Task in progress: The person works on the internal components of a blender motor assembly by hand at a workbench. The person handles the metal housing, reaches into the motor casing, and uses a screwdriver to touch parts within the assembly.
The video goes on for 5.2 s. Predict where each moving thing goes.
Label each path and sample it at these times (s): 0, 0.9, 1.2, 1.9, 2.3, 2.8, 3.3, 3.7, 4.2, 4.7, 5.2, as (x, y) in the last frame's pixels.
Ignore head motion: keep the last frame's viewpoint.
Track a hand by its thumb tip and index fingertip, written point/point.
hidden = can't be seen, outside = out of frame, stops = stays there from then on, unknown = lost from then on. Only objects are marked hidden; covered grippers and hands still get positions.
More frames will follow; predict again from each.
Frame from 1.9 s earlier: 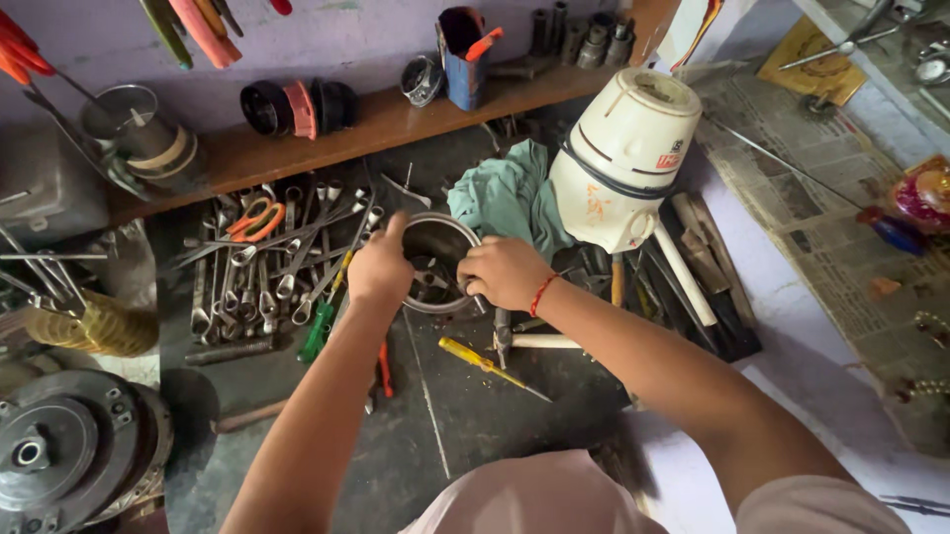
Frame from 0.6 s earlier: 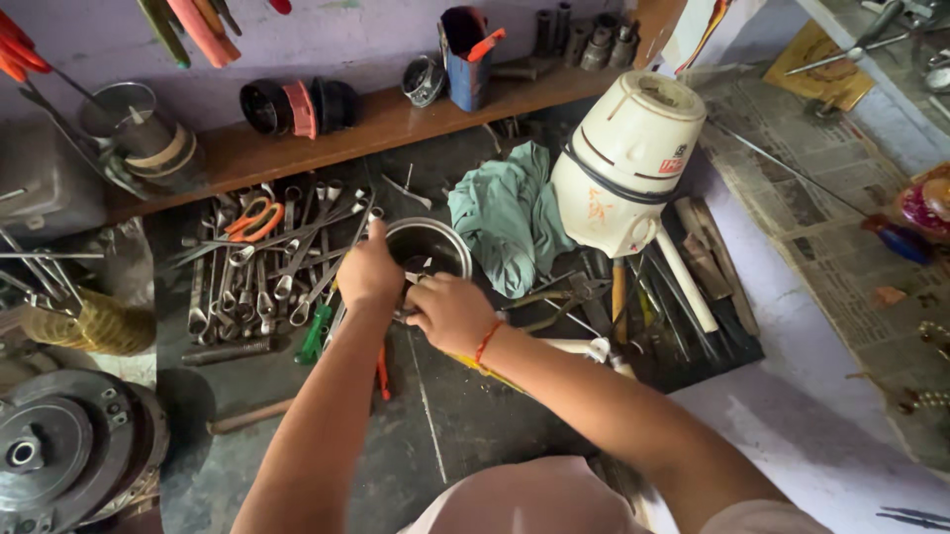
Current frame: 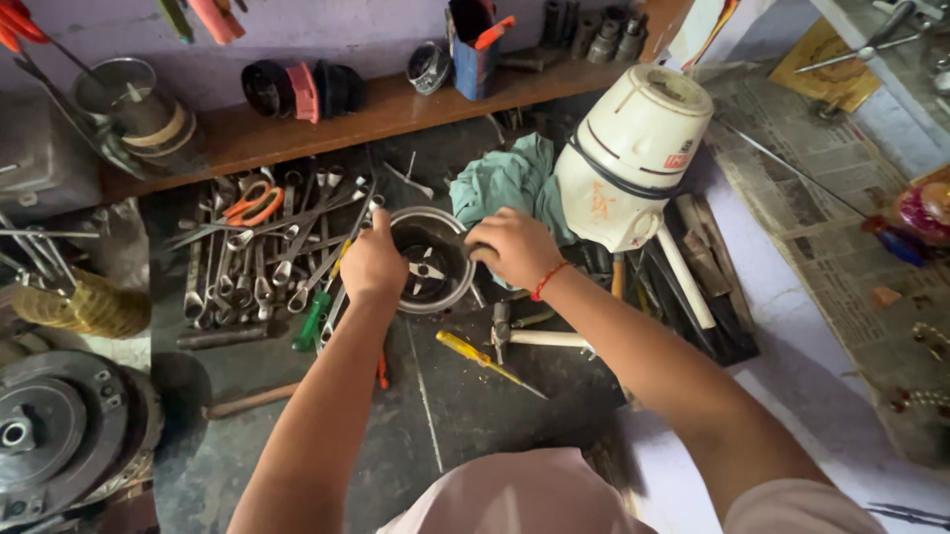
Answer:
small dark piece of sandpaper: (471, 249) (470, 283) hidden hidden hidden hidden hidden hidden (481, 267) (489, 245) (479, 245)
right hand: (473, 258)/(474, 248) (479, 305)/(462, 290) (452, 315)/(440, 296) (454, 322)/(446, 313) (466, 293)/(456, 286) (448, 310)/(438, 303) (457, 304)/(446, 299) (436, 313)/(423, 306) (476, 285)/(474, 273) (475, 249)/(484, 235) (472, 241)/(470, 233)

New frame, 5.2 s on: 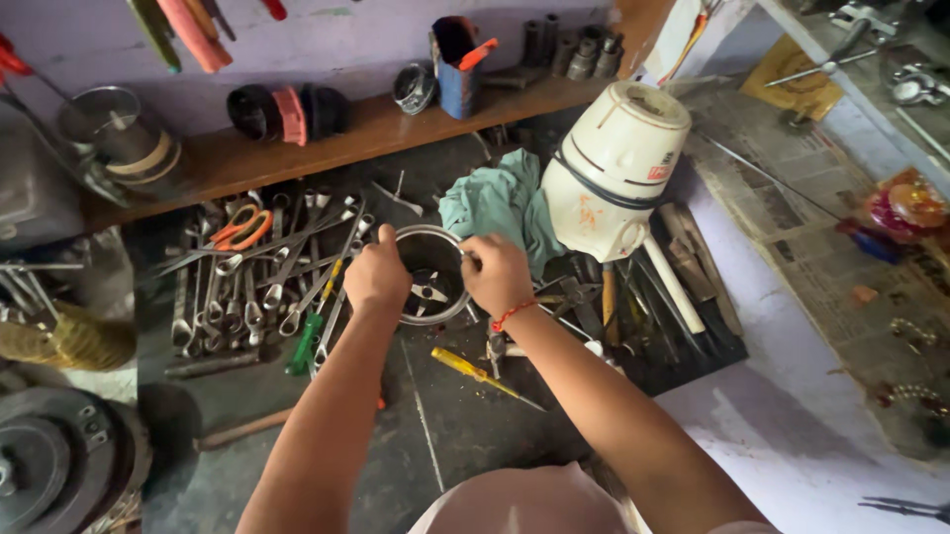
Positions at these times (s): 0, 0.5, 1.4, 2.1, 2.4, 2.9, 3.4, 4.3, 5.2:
right hand: (465, 256)/(463, 248) (470, 264)/(470, 249) (472, 258)/(470, 250) (474, 250)/(469, 247) (449, 240)/(439, 235) (464, 244)/(461, 244) (430, 238)/(419, 232) (428, 228)/(421, 221) (427, 234)/(420, 231)

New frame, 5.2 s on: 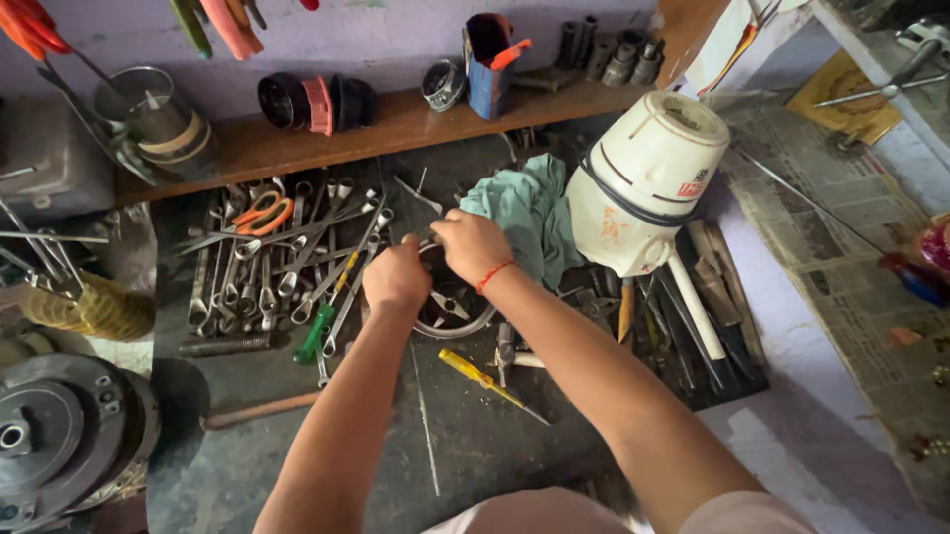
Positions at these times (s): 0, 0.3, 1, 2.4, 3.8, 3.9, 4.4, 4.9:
small dark piece of sandpaper: hidden hidden hidden (529, 288) (496, 284) (499, 291) (493, 269) hidden
right hand: (445, 239)/(438, 236) (491, 268)/(494, 268) (478, 247)/(481, 252) (518, 290)/(518, 278) (491, 284)/(500, 282) (493, 287)/(502, 286) (489, 264)/(495, 265) (489, 258)/(499, 263)

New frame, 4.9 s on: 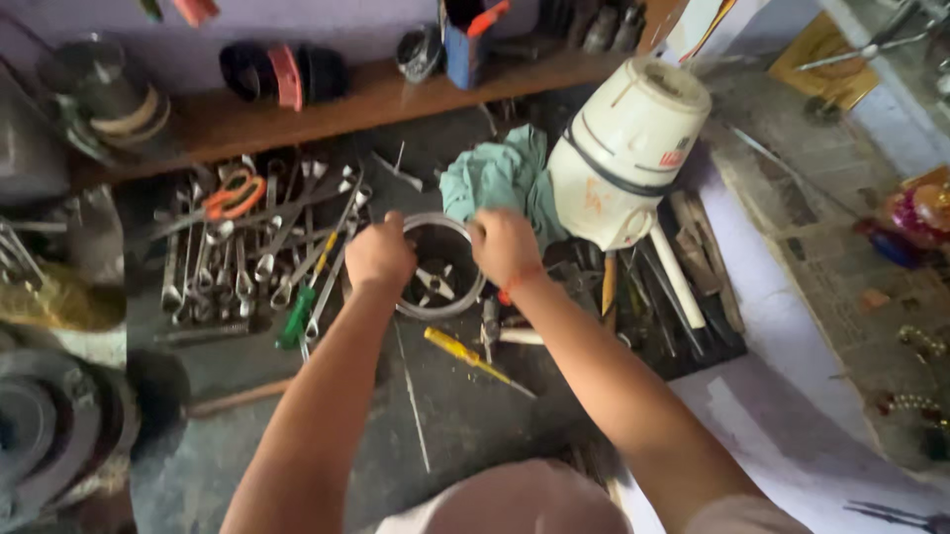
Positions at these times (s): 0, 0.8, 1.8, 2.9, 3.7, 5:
steel mixer jar with blades: (436, 266) (431, 259) (430, 260) (412, 262) (401, 255) (376, 238)
left hand: (408, 242)/(396, 233) (391, 238)/(383, 227) (400, 247)/(394, 194) (391, 233)/(386, 226) (384, 252)/(356, 232) (365, 235)/(338, 224)
right hand: (469, 226)/(480, 231) (480, 250)/(476, 258) (451, 230)/(455, 225) (457, 250)/(455, 228) (433, 313)/(445, 232) (443, 285)/(443, 264)

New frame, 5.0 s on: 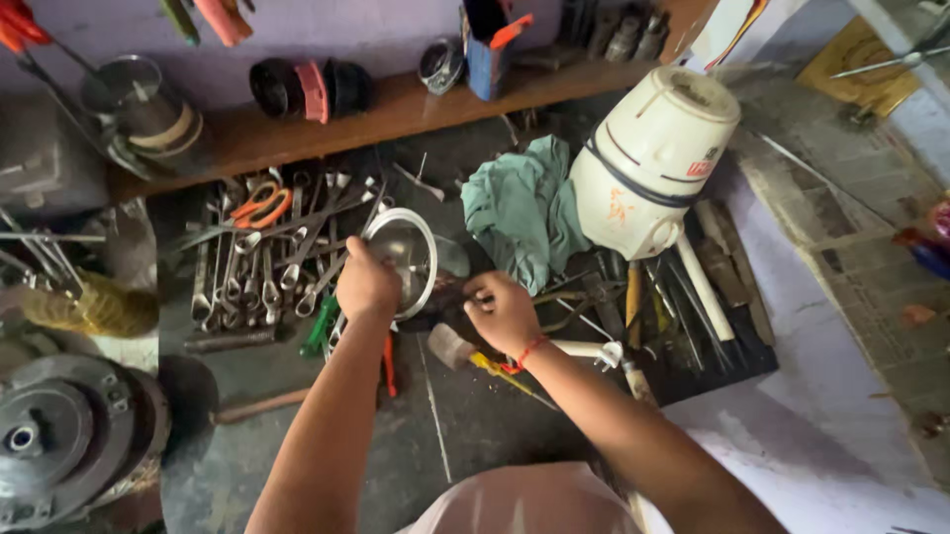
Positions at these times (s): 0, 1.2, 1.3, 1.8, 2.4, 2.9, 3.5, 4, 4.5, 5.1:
steel mixer jar with blades: (398, 264) (450, 280) stops
small dark piece of sandpaper: (450, 346) (462, 241) (462, 241) (448, 224) (443, 224) (438, 224) (437, 220) hidden hidden hidden
left hand: (388, 261)/(362, 251) (425, 263)/(412, 252) (426, 261)/(411, 251) (433, 268)/(411, 248) (433, 272)/(408, 237) (429, 265)/(410, 248) (426, 264)/(409, 252) (427, 270)/(407, 257) (429, 264)/(377, 230) (420, 263)/(377, 240)
right hand: (463, 310)/(463, 289) (461, 239)/(452, 223) (461, 237)/(454, 222) (458, 247)/(436, 221) (455, 248)/(441, 223) (448, 252)/(430, 226) (446, 251)/(427, 224) (448, 243)/(435, 223) (442, 250)/(423, 230) (438, 258)/(416, 246)

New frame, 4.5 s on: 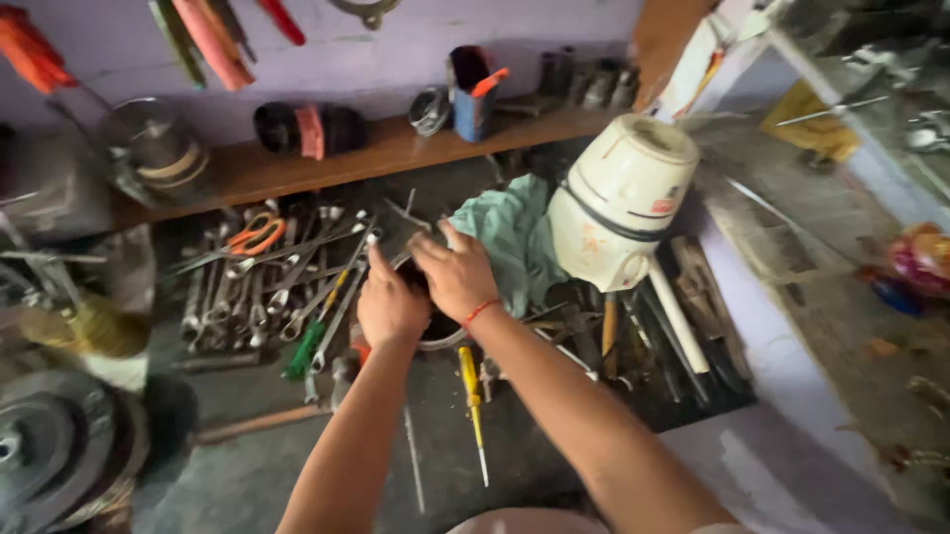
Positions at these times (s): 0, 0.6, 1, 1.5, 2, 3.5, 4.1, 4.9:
left hand: (416, 279)/(368, 245) (407, 278)/(367, 254) (417, 286)/(369, 247) (419, 275)/(378, 241) (410, 275)/(367, 238) (426, 290)/(398, 237) (424, 271)/(398, 234) (411, 283)/(417, 262)
right hand: (428, 265)/(411, 245) (424, 273)/(404, 260) (429, 260)/(412, 247) (428, 266)/(409, 250) (426, 267)/(408, 250) (439, 259)/(421, 237) (435, 274)/(410, 252) (454, 264)/(446, 247)

